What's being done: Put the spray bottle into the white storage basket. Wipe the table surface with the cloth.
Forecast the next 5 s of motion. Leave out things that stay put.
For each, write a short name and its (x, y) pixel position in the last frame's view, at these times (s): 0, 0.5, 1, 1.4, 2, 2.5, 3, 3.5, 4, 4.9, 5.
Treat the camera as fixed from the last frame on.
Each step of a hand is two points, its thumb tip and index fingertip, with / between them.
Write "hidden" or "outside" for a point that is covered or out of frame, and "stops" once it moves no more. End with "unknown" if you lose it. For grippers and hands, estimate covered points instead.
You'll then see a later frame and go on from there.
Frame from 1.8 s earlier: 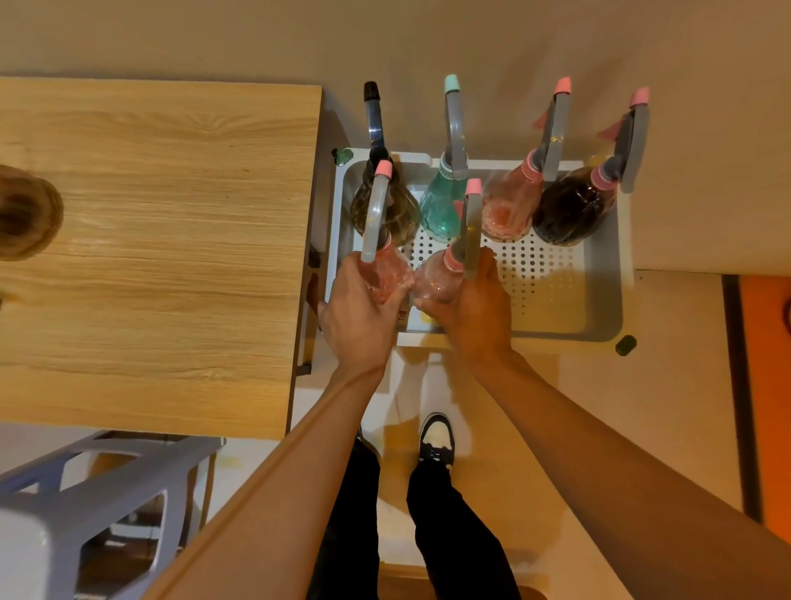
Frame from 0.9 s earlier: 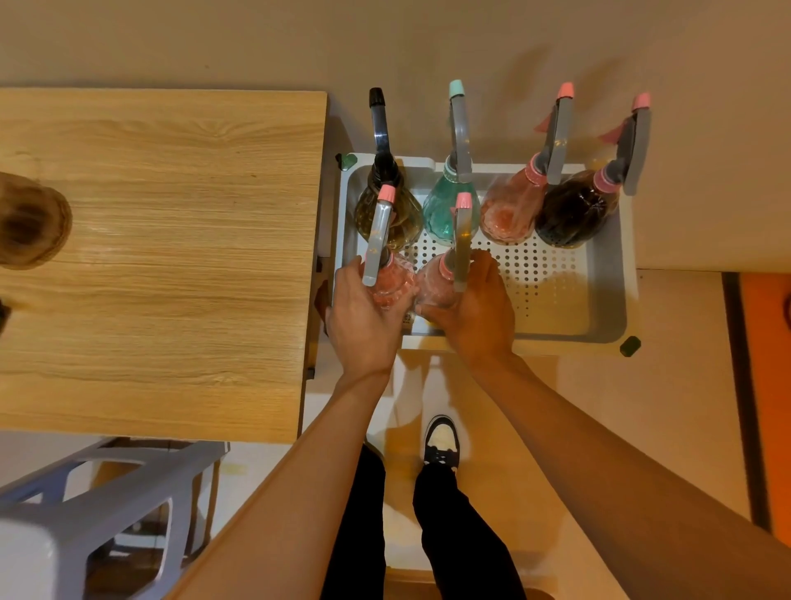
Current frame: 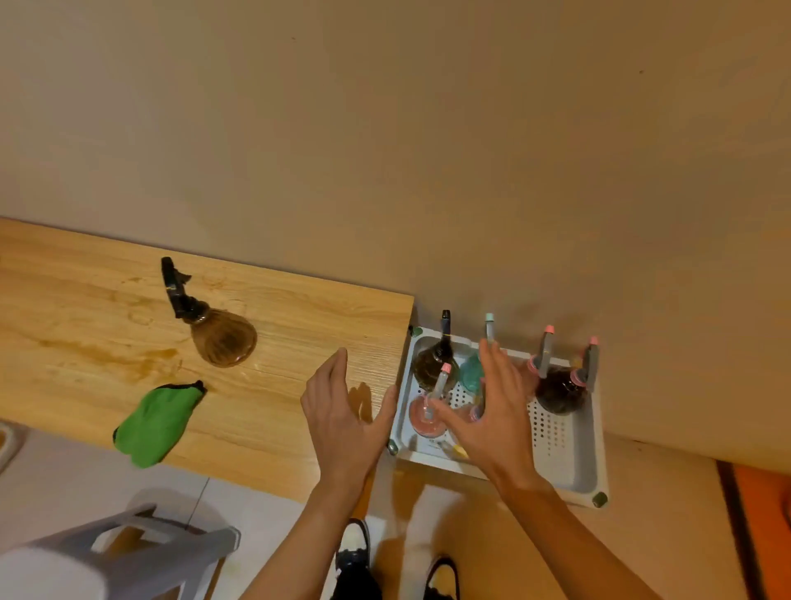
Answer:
brown spray bottle with black trigger: (216, 332) (216, 332) (224, 331) (245, 321) (460, 334) (571, 415) (546, 437) (520, 431) stops
left hand: (389, 379)/(345, 352) (225, 372)/(192, 363) (201, 380)/(171, 374) (216, 374)/(187, 363) (379, 396)/(356, 360) (415, 438)/(390, 404) (414, 439)/(383, 400) (414, 438)/(384, 399) (412, 439)/(383, 400) (396, 418)/(365, 375) (383, 415)/(354, 372)
right hand: (432, 398)/(486, 334) (225, 362)/(262, 297) (191, 355)/(221, 306) (212, 338)/(243, 301) (419, 347)/(468, 319) (541, 422)/(589, 398) (522, 446)/(559, 430) (501, 442)/(534, 428) (495, 438)/(531, 420) (506, 457)/(561, 416) (484, 451)/(542, 401)

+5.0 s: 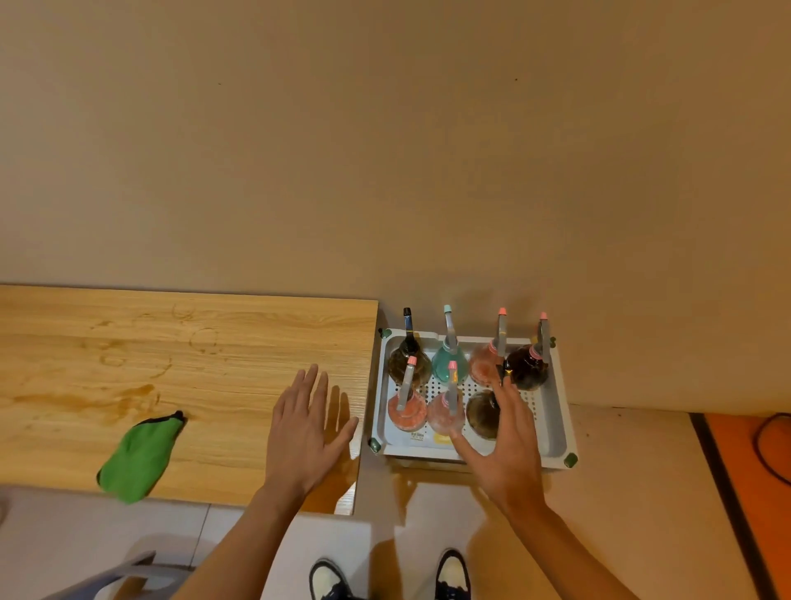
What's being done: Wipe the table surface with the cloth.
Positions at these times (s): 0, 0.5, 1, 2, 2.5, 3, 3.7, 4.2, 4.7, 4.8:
green cloth with black trim: (140, 456) (140, 456) (155, 453) (318, 472) (344, 430) (352, 374) (349, 378) (335, 466) (346, 346) (335, 392)
left hand: (354, 411)/(325, 377) (209, 434)/(192, 400) (91, 462)/(93, 431) (235, 446)/(241, 406) (236, 444)/(241, 405) (238, 443)/(241, 404) (235, 443)/(239, 406) (234, 441)/(240, 406) (231, 440)/(233, 403) (230, 439)/(232, 404)
right hand: (449, 428)/(495, 375) (256, 428)/(297, 366) (121, 483)/(121, 447) (278, 497)/(296, 467) (306, 453)/(327, 425) (317, 388)/(337, 366) (310, 390)/(333, 370) (292, 481)/(312, 455) (310, 356)/(327, 337) (292, 406)/(311, 383)

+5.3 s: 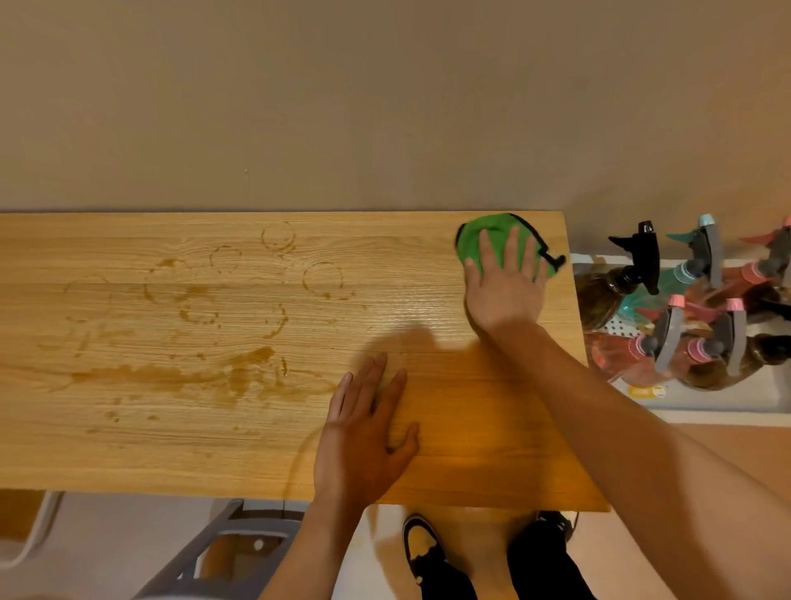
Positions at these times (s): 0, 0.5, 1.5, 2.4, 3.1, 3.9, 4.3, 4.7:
green cloth with black trim: (503, 247) (470, 240) (529, 257) (537, 436) (535, 262) (534, 263) (534, 292) (551, 437)
right hand: (474, 259)/(491, 230) (447, 259)/(453, 229) (506, 271)/(517, 241) (520, 467)/(521, 429) (523, 283)/(529, 254) (520, 276)/(525, 246) (518, 312)/(519, 281) (525, 465)/(534, 425)

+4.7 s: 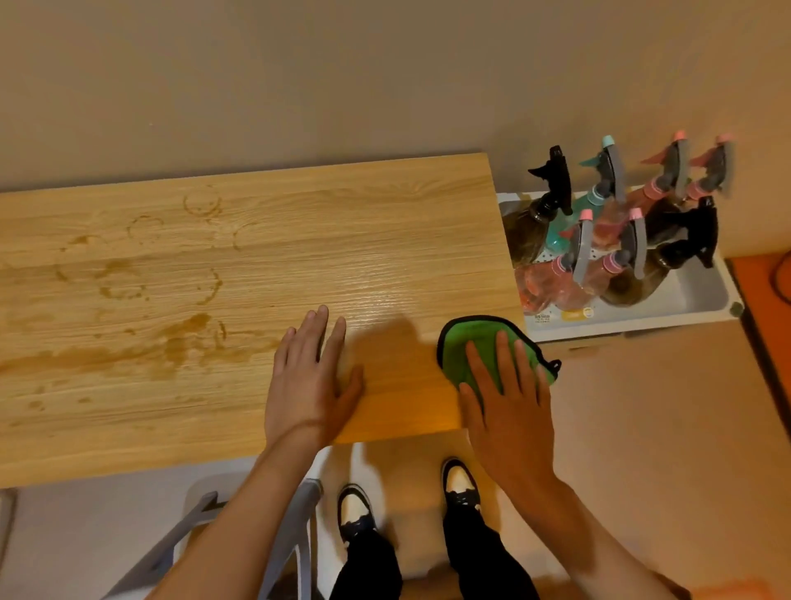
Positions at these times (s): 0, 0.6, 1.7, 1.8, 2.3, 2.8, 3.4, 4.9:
green cloth with black trim: (491, 358) (477, 373) (476, 336) (477, 334) (466, 337) (457, 349) (421, 387) (200, 438)
left hand: (356, 362)/(337, 318) (365, 369)/(336, 320) (367, 366)/(338, 317) (368, 365)/(339, 316) (365, 370)/(338, 322) (364, 374)/(336, 314) (359, 375)/(335, 316) (120, 451)/(116, 363)
right hand: (469, 385)/(476, 350) (443, 399)/(461, 358) (447, 354)/(460, 320) (448, 351)/(460, 318) (439, 359)/(451, 316) (429, 362)/(453, 321) (404, 409)/(427, 354) (165, 465)/(197, 407)

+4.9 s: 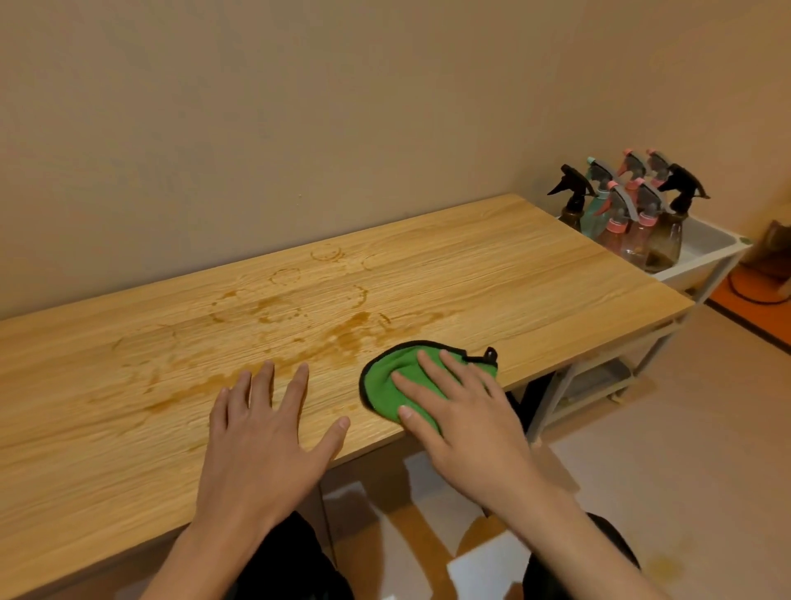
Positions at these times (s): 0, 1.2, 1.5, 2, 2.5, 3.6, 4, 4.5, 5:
green cloth with black trim: (420, 384) (562, 301) (446, 359) (408, 316) (450, 263) (375, 291) (380, 238) (411, 231) (342, 271)
left hand: (346, 412)/(306, 352) (344, 415)/(309, 363) (342, 414)/(306, 358) (342, 415)/(307, 366) (340, 410)/(306, 378) (344, 417)/(308, 397) (348, 418)/(310, 400) (345, 411)/(312, 399) (347, 411)/(311, 360)
right hand: (404, 404)/(396, 373) (533, 303)/(540, 280) (424, 375)/(422, 341) (388, 333)/(387, 304) (424, 271)/(433, 253) (368, 305)/(360, 282) (364, 243)/(367, 231) (394, 235)/(400, 224) (331, 279)/(328, 264)

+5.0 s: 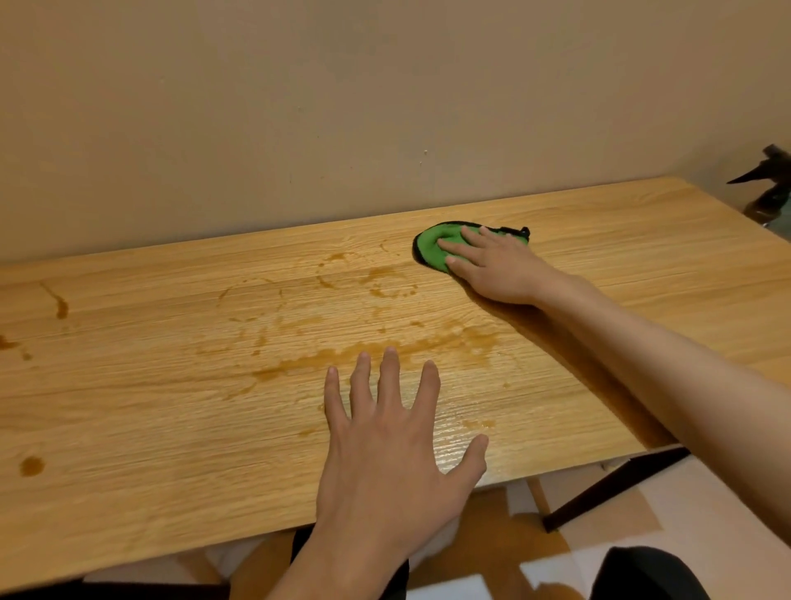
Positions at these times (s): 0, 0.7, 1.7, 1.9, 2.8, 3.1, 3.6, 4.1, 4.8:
green cloth with black trim: (462, 247) (486, 221) (625, 271) (482, 311) (604, 371) (687, 356) (677, 357) (517, 343) (518, 329)
left hand: (486, 430)/(435, 353) (487, 425)/(433, 348) (465, 431)/(418, 385) (461, 431)/(415, 386) (453, 427)/(415, 379) (449, 425)/(413, 381) (451, 427)/(414, 379) (473, 435)/(434, 357) (287, 487)/(269, 420)
right hand: (451, 255)/(445, 236) (470, 229)/(469, 214) (593, 273)/(590, 256) (461, 326)/(452, 294) (607, 387)/(572, 345) (661, 370)/(644, 327) (653, 361)/(636, 323) (496, 361)/(479, 321) (501, 349)/(486, 310)

